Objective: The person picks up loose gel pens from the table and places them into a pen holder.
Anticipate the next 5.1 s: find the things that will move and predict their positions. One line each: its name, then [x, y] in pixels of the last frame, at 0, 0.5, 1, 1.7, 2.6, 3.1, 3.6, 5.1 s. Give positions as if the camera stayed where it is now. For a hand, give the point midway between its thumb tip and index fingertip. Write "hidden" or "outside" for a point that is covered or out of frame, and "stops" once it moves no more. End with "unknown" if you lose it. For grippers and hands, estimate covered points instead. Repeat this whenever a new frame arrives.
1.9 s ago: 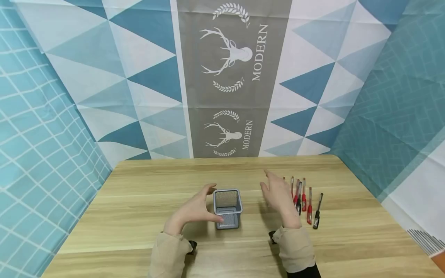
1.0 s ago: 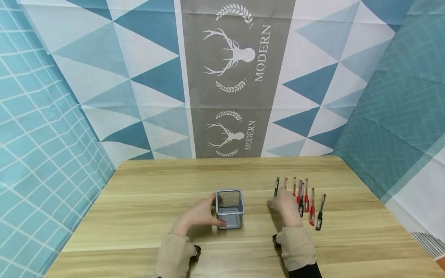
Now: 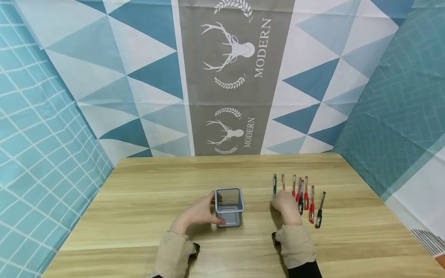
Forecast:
green gel pen with translucent cap: [275, 188] [271, 187] [274, 182] [278, 178] [280, 183] [274, 180] [270, 179] [233, 190]
right hand: [273, 207] [274, 202] [280, 188] [283, 180] [281, 170] [281, 165] [279, 161] [235, 174]

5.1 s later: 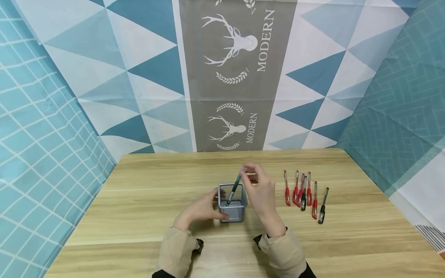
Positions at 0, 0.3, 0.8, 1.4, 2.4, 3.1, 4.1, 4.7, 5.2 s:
green gel pen with translucent cap: [235, 187] [230, 189] [226, 193] stops
right hand: [237, 171] [230, 175] [222, 180] [218, 183] [218, 184] [219, 182] [226, 177] [249, 169] [258, 170]

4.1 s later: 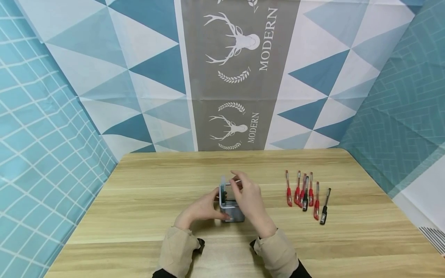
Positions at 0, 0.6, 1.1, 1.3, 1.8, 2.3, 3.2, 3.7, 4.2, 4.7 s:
right hand: [227, 177] [251, 169] [259, 170] [262, 172] [269, 174] [271, 182] [280, 183] [281, 185] [286, 189] [288, 195]

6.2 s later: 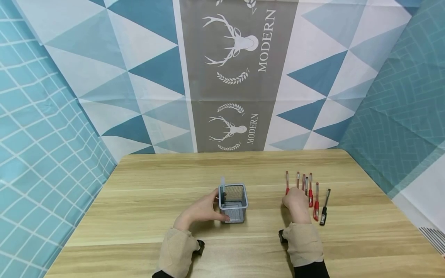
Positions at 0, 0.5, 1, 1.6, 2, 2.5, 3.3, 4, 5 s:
red gel pen: [287, 188] [288, 187] [289, 183] [288, 178] [290, 179] [290, 176] [284, 172] [274, 170] [251, 179]
right hand: [286, 205] [287, 201] [289, 193] [294, 181] [294, 174] [293, 168] [294, 158] [286, 156] [255, 164]

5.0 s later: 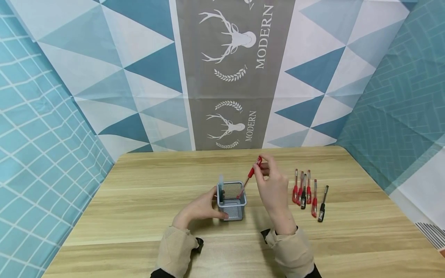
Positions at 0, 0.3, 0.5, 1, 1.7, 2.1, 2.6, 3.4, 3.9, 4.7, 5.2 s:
red gel pen: [249, 177] [244, 180] [241, 182] [235, 190] [231, 193] [230, 193] [229, 194] stops
right hand: [254, 162] [245, 165] [241, 167] [233, 172] [228, 176] [227, 177] [224, 179] [223, 179] [221, 180] [229, 178] [255, 168]

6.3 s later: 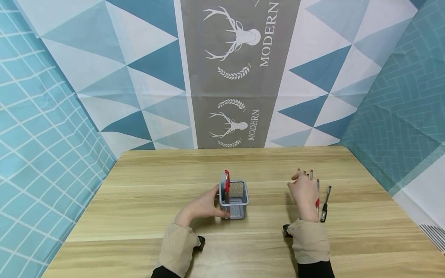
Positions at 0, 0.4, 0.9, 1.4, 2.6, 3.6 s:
red gel pen: [299, 171] [299, 171] [299, 171] [299, 171] [295, 182] [293, 181]
right hand: [290, 182] [292, 184] [293, 186] [296, 190] [293, 196] [297, 194]

